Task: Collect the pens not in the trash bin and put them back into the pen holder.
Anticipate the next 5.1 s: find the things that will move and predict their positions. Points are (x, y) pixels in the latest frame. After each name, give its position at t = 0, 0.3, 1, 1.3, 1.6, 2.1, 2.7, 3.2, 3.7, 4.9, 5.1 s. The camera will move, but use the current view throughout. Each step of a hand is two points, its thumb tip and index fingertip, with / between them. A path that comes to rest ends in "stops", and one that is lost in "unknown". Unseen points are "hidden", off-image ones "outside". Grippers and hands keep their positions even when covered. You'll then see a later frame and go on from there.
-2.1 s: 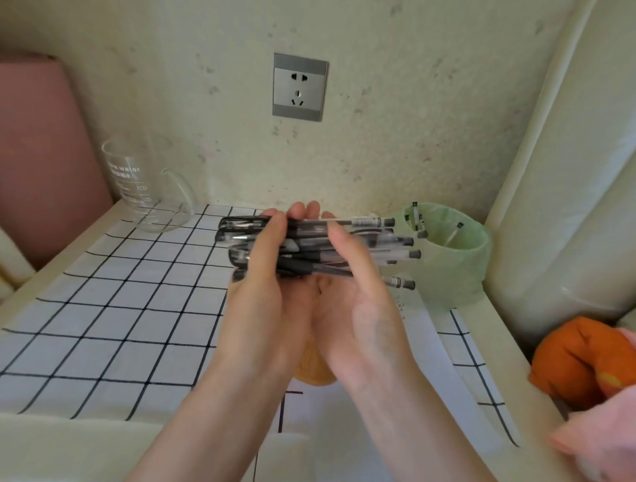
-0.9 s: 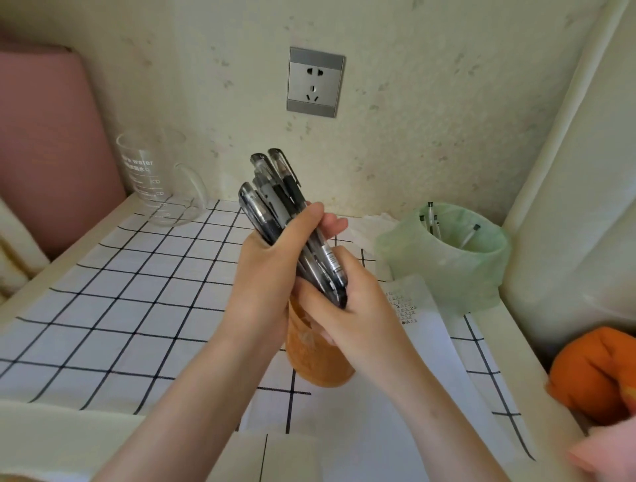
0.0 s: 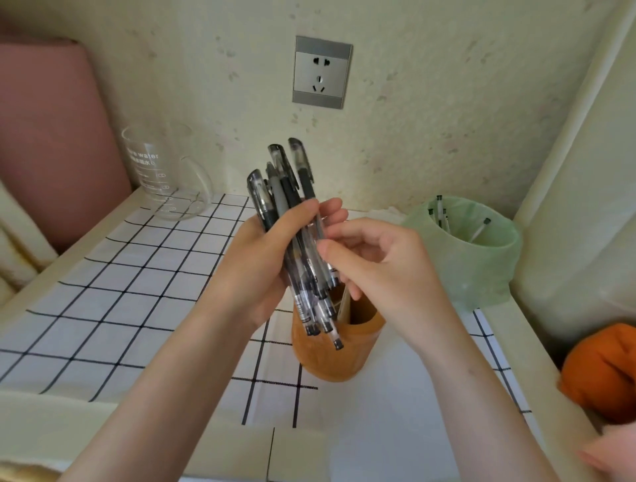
bunch of black gel pens: (293, 238) (278, 250) (278, 257) (281, 264) (282, 265) (285, 269) (298, 272) (302, 277) (296, 283) (282, 270) (289, 276)
black gel pen: (314, 209) (342, 214) (340, 230) (337, 249) (327, 263) (334, 274) (334, 274) hidden hidden hidden hidden
black gel pen with pale barrel: hidden hidden (298, 240) (305, 244) (310, 240) (399, 220) hidden hidden hidden hidden hidden
black gel pen: hidden hidden hidden hidden hidden hidden (308, 243) (318, 253) (319, 259) hidden hidden
grey pen: (290, 234) (276, 245) (276, 252) (282, 254) (284, 255) (286, 257) (296, 262) (297, 268) (297, 268) (284, 258) (287, 259)
left hand: (319, 204)/(335, 204) (299, 209)/(307, 217) (301, 224)/(309, 224) (308, 230)/(313, 225) (313, 232)/(317, 230) (317, 227)/(321, 239) (325, 222)/(326, 241) (325, 227)/(337, 245) (334, 229)/(344, 248) (302, 214)/(311, 212) (312, 219)/(323, 219)
right hand: (317, 244)/(316, 237) (324, 250)/(328, 245) (321, 256)/(324, 257) (314, 254)/(320, 273) (331, 228)/(328, 230) (390, 215)/(385, 215) (313, 239)/(317, 242) (318, 255)/(314, 255) (321, 226)/(321, 243) (298, 241)/(297, 250) (298, 255)/(293, 259)

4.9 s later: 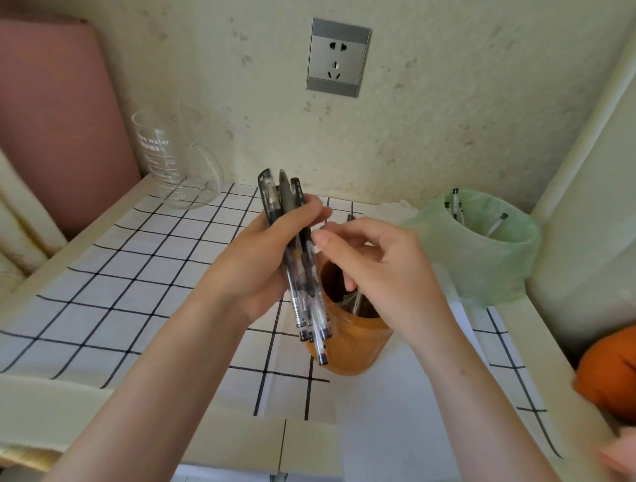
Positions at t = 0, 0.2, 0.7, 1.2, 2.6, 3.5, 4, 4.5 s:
bunch of black gel pens: (298, 260) (305, 267) (300, 262) (307, 256) (304, 241) (287, 234) (292, 235) (277, 231)
black gel pen: hidden (321, 269) (402, 224) (372, 271) hidden hidden hidden hidden
black gel pen: hidden hidden hidden (330, 263) (317, 233) (342, 224) (334, 237) (325, 250)
grey pen: (300, 248) (304, 249) (302, 250) (305, 241) (306, 233) (296, 229) (305, 221) (361, 202)
left hand: (321, 203)/(329, 202) (331, 208)/(342, 209) (317, 211)/(325, 199) (325, 202)/(335, 191) (322, 187)/(336, 187) (300, 181)/(293, 195) (310, 181)/(326, 160) (282, 170)/(298, 162)
right hand: (317, 231)/(315, 240) (316, 245)/(310, 249) (400, 211)/(398, 221) (371, 216)/(375, 235) (312, 247)/(315, 241) (336, 248)/(348, 227) (318, 236)/(317, 243) (340, 239)/(347, 234)

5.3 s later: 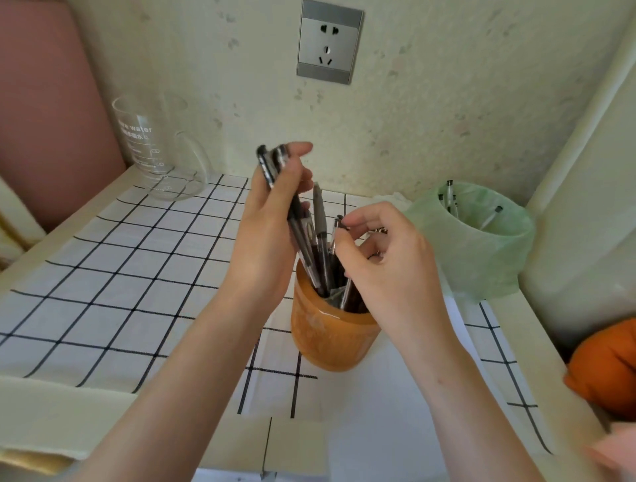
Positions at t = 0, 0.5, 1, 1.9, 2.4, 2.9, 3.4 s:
bunch of black gel pens: (294, 219) (318, 243) (325, 244) (343, 250) (388, 192) (369, 194) (370, 192)
orange pen holder: (335, 320) (335, 320) (335, 320) (348, 307) (377, 241) (364, 242) (364, 242)
white paper with writing: (388, 380) (388, 380) (388, 380) (388, 380) (389, 366) (362, 362) (363, 365)
grey pen: (321, 234) (321, 234) (322, 239) (325, 249) (372, 183) (355, 189) (357, 187)
left hand: (298, 159)/(319, 147) (343, 230)/(318, 161) (357, 260)/(359, 246) (352, 372)/(338, 274) (369, 405)/(368, 304) (328, 391)/(348, 303) (330, 386)/(347, 302)
right hand: (335, 228)/(338, 221) (405, 215)/(402, 206) (332, 241)/(319, 201) (330, 334)/(352, 248) (349, 240)/(404, 197) (338, 239)/(382, 197) (345, 254)/(386, 209)

